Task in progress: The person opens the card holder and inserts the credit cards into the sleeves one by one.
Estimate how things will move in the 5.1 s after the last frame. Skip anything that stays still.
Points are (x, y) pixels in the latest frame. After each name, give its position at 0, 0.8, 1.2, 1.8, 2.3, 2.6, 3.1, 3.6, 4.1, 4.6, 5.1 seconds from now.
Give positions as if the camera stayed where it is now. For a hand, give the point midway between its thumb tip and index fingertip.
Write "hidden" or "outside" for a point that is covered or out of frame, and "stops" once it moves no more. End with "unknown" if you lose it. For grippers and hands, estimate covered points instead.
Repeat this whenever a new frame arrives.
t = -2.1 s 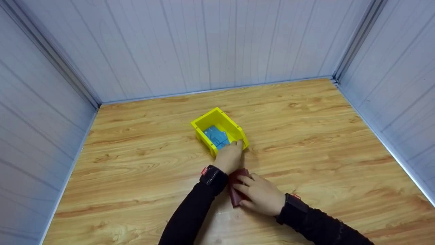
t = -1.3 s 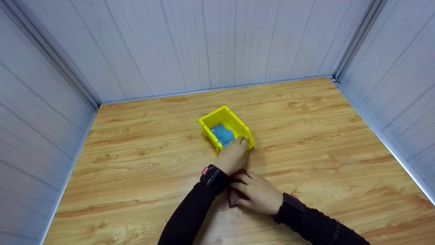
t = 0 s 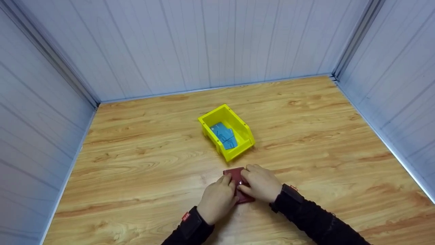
red card holder: (239, 185) (237, 185) (239, 185) (239, 185) (238, 182) (238, 181) (239, 184) (233, 187) (228, 187) stops
left hand: (233, 188) (234, 191) (234, 191) (235, 191) (249, 192) (251, 192) (244, 189) (218, 183) (215, 191) stops
right hand: (240, 183) (239, 179) (253, 173) (262, 178) (261, 179) (261, 178) (261, 178) (261, 179) (261, 179) (253, 170) (235, 137)

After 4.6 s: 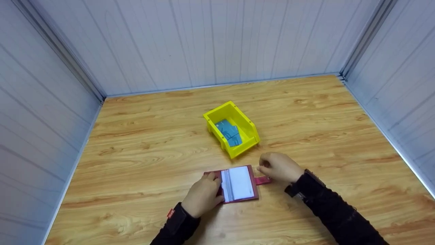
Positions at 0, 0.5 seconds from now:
right hand: (257, 168) (240, 134)

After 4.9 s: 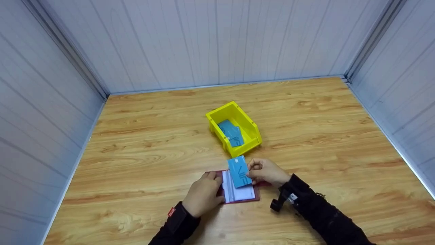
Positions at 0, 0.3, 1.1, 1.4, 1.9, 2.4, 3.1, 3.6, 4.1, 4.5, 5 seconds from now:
blue VIP card: (240, 171) (240, 172) (239, 172) (233, 171) (222, 175) (224, 177) (225, 179) (227, 181) (227, 184) (228, 185) (231, 185)
left hand: (221, 188) (223, 178) (229, 165) (223, 163) (212, 167) (214, 169) (215, 171) (217, 173) (219, 178) (220, 179) (222, 177)
right hand: (245, 172) (245, 172) (244, 174) (246, 174) (249, 181) stops

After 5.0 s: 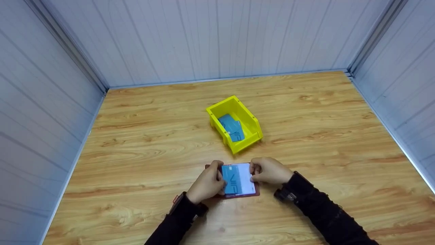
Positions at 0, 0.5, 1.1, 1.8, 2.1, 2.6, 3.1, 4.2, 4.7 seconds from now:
blue VIP card: (231, 180) (235, 178) (240, 179) stops
left hand: (222, 172) (227, 171) (230, 170) (228, 171) (225, 178) (221, 181) stops
right hand: (249, 176) (249, 177) (249, 177) (249, 176) (249, 175) (248, 172) (245, 142) (228, 128) (229, 127)

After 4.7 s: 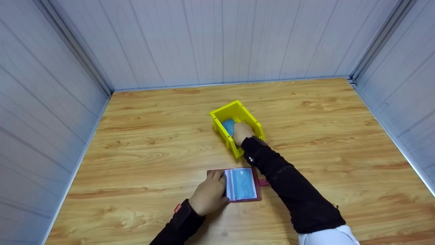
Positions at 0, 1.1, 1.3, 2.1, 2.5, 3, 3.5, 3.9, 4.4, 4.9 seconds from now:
blue VIP card: (243, 184) (243, 184) (243, 184) (243, 184) (243, 184) (248, 188) (250, 188) (249, 186) (244, 180) (231, 180)
blue VIP card: (229, 127) (236, 125) (241, 130) (253, 165) stops
left hand: (225, 185) (225, 185) (225, 185) (225, 185) (233, 184) (243, 183) (247, 183) (247, 182) (243, 179) (228, 173)
right hand: (233, 132) (240, 126) (245, 133) (257, 168) stops

